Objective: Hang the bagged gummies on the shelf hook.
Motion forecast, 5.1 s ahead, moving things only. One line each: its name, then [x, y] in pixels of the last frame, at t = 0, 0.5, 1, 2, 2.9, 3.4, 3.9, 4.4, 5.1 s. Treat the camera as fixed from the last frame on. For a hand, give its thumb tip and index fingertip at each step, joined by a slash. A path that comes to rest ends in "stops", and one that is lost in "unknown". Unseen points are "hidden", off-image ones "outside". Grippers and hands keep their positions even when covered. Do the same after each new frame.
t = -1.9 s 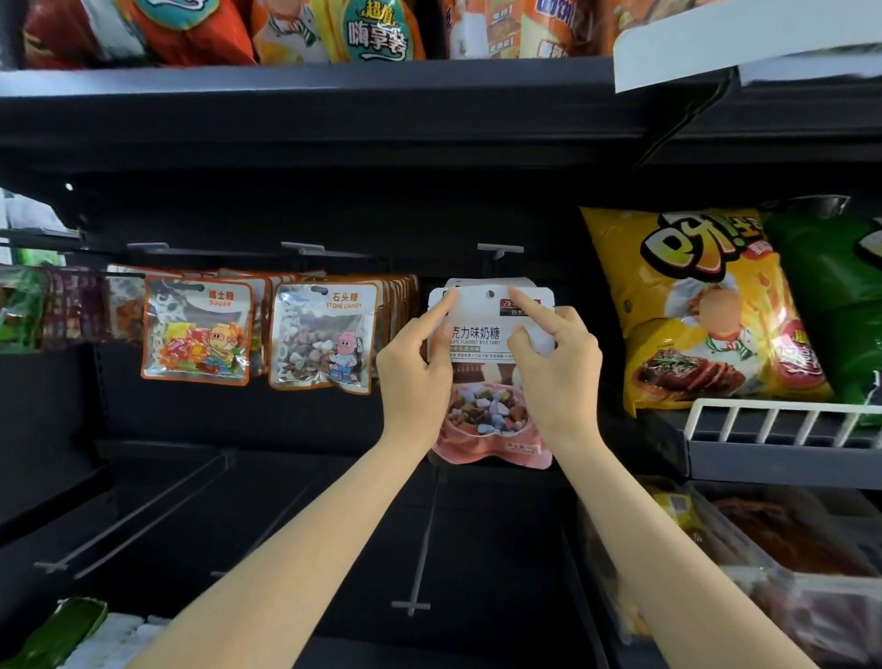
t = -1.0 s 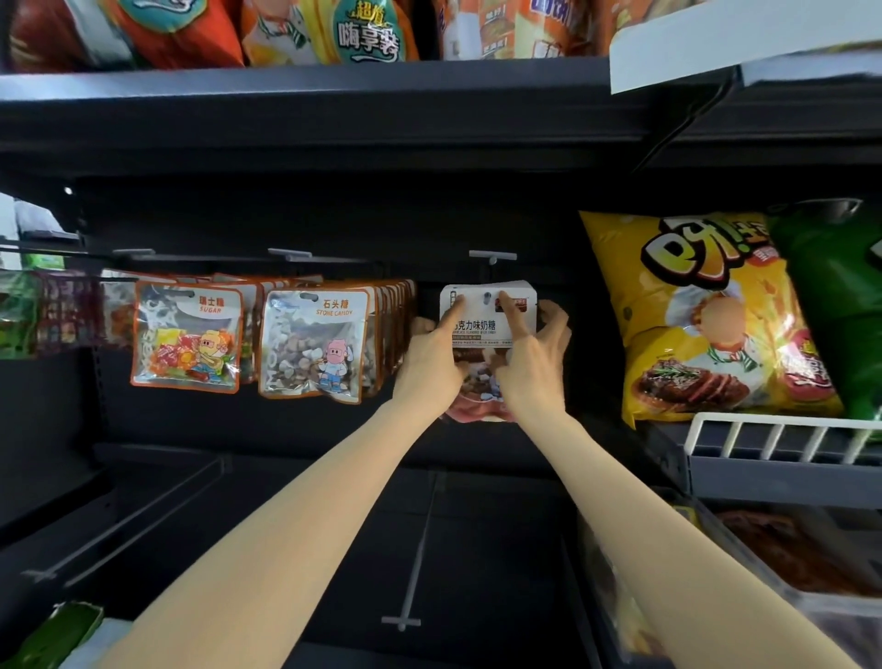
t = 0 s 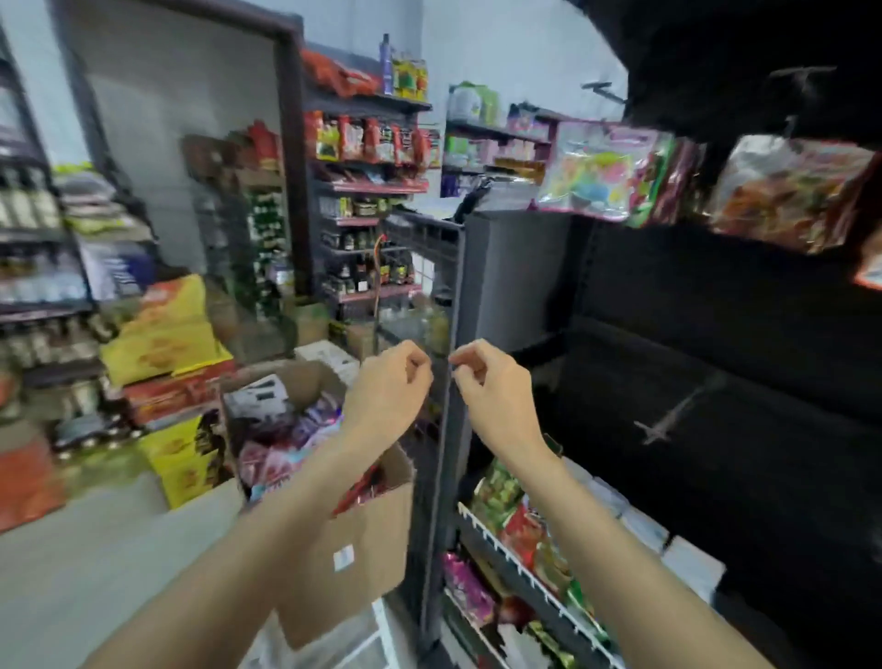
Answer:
white and pink chocolate candy pouch: hidden [246, 388] [255, 401] [346, 374] hidden hidden hidden hidden hidden
left hand: [438, 361]/[444, 363] [262, 419]/[263, 424] [255, 416]/[237, 420] [326, 345]/[329, 337] outside outside outside unknown
right hand: [475, 364]/[462, 358] [296, 418]/[290, 414] [265, 411]/[272, 400] [384, 331]/[364, 354] unknown

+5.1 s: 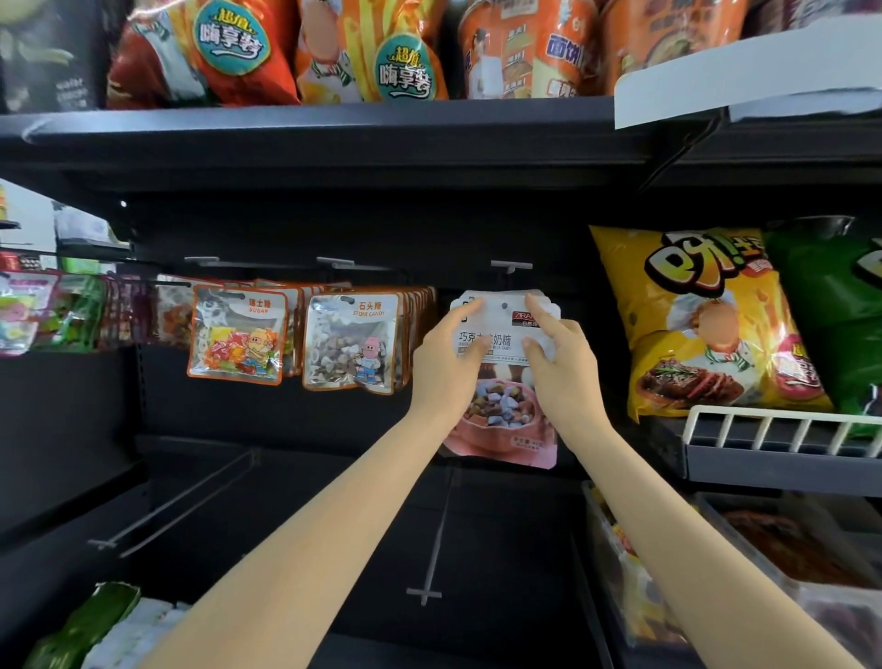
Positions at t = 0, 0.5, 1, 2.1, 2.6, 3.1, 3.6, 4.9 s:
white and pink chocolate candy pouch: [503, 381] [503, 362] [509, 357] stops
left hand: [484, 335]/[479, 296] [485, 361]/[481, 299] [428, 357]/[428, 337] outside outside outside outside outside
right hand: [529, 332]/[535, 286] [515, 349]/[525, 290] [455, 353]/[454, 346] outside outside outside outside outside

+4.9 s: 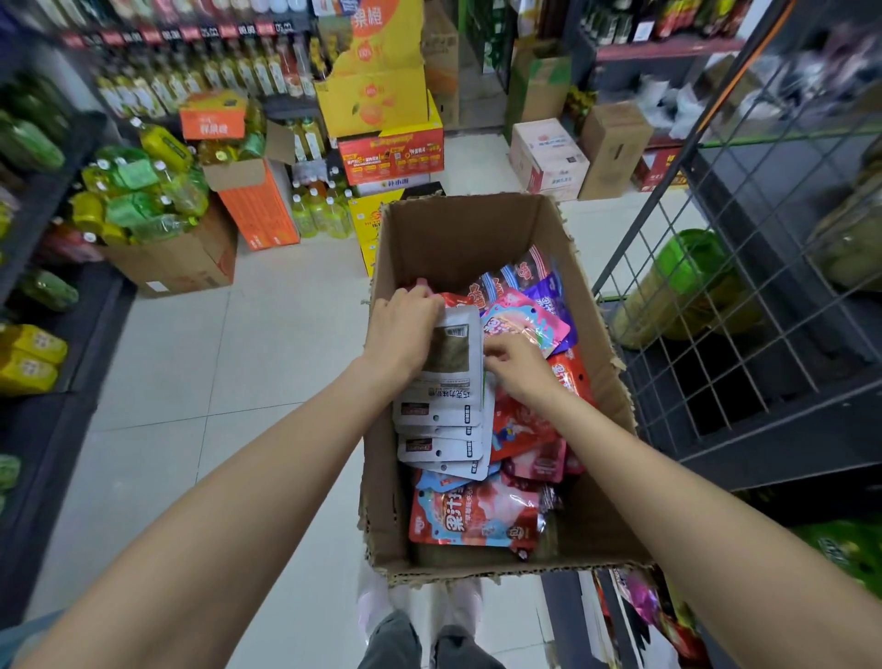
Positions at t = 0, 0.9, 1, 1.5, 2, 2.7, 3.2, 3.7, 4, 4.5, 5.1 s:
white and green star gummy pouch: [444, 356] [490, 392] [504, 445] hidden hidden hidden hidden hidden hidden hidden hidden
left hand: [422, 310]/[434, 302] [421, 338]/[437, 340] [441, 356]/[453, 351] unknown
right hand: [484, 359]/[465, 359] [566, 360]/[553, 386] [604, 401]/[595, 426] unknown

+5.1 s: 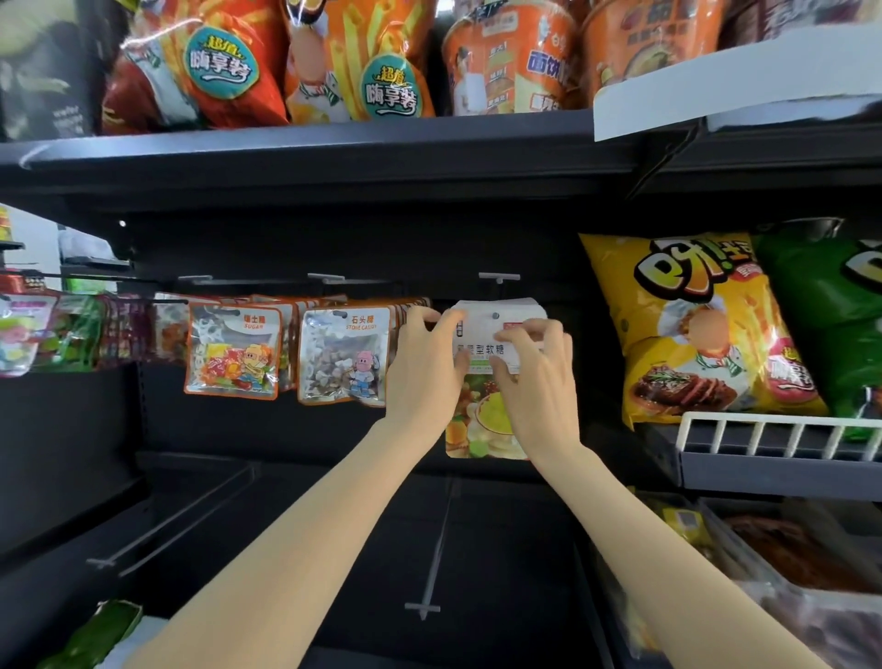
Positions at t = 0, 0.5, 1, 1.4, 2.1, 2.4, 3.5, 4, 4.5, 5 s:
white and green star gummy pouch: [492, 382] [434, 366] [434, 366] [434, 366] [434, 366] [434, 366] [434, 366] hidden hidden hidden
white and green star gummy pouch: hidden hidden hidden outside outside outside [329, 433] [420, 423] [438, 428] [472, 418]
white and pink chocolate candy pouch: hidden hidden hidden hidden hidden hidden [437, 455] [500, 389] [505, 385] [536, 400]
left hand: [468, 344]/[463, 302] [118, 437]/[126, 432] outside outside outside outside [306, 375]/[305, 378] [407, 365]/[405, 325] [421, 368]/[429, 320] [459, 361]/[467, 315]
right hand: [500, 358]/[504, 329] [170, 446]/[155, 434] outside outside outside outside [429, 365]/[430, 361] [520, 317]/[511, 335] [515, 319]/[528, 292] [515, 316]/[511, 300]

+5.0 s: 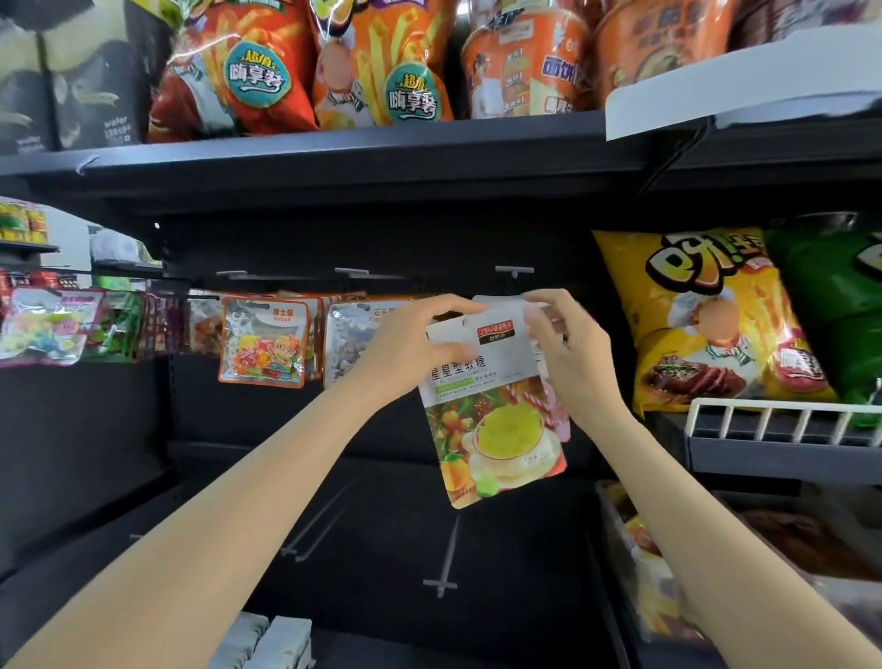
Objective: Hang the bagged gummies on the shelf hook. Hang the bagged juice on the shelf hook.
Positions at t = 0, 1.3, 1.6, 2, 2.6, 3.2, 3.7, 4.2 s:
white and green star gummy pouch: [491, 403] [510, 378] [542, 383] stops
left hand: [478, 349]/[486, 307] [484, 329]/[487, 291] [377, 362]/[374, 351] [19, 528]/[32, 524] outside outside outside outside
right hand: [531, 308]/[527, 293] [517, 354]/[516, 335] [416, 373]/[400, 362] [74, 511]/[58, 512] outside outside outside outside

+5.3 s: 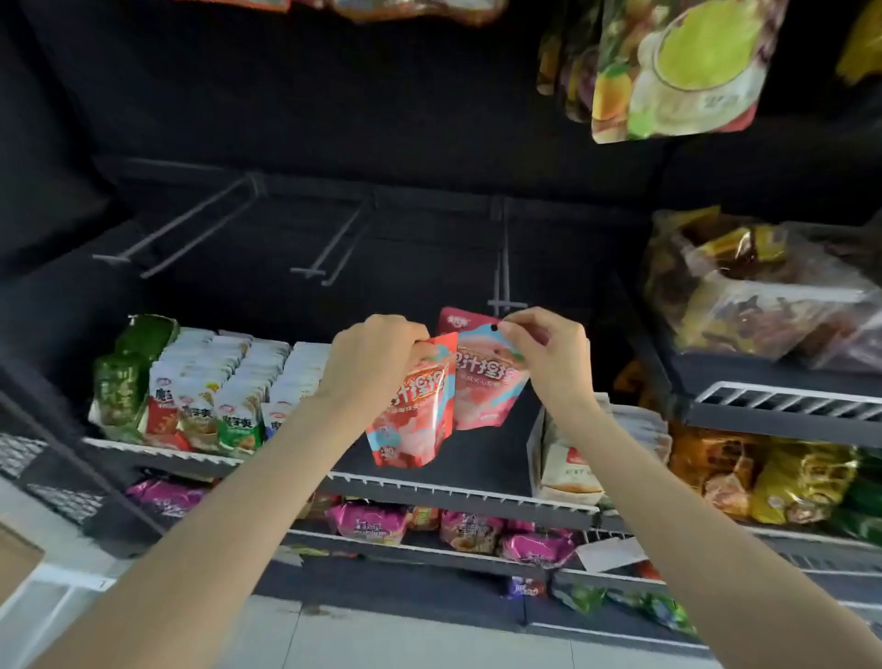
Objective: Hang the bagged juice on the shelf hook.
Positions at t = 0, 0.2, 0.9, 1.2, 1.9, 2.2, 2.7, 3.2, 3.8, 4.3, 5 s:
pink juice pouch: [482, 370] [490, 368] [497, 319] [493, 279] [504, 262] [510, 261] [510, 261] [510, 261] [510, 261] [510, 261] hidden
red juice pouch: [413, 401] [417, 393] [433, 359] [437, 329] [451, 348] [477, 387] [490, 368] [498, 360] [495, 346] [494, 279] [490, 264]
left hand: [442, 336]/[422, 339] [444, 334]/[421, 339] [446, 300]/[438, 321] [445, 267]/[438, 283] [466, 293]/[457, 302] [493, 330]/[479, 338] [471, 318]/[471, 319] [481, 312]/[484, 315] [480, 301]/[487, 299] [482, 248]/[486, 246] [484, 226]/[484, 224]
right hand: [503, 328]/[497, 329] [507, 316]/[501, 323] [516, 283]/[507, 274] [515, 247]/[507, 244] [527, 266]/[512, 251] [499, 339]/[492, 338] [515, 319]/[514, 325] [520, 315]/[521, 309] [505, 305]/[503, 299] [509, 251]/[505, 247] [507, 232]/[504, 230]

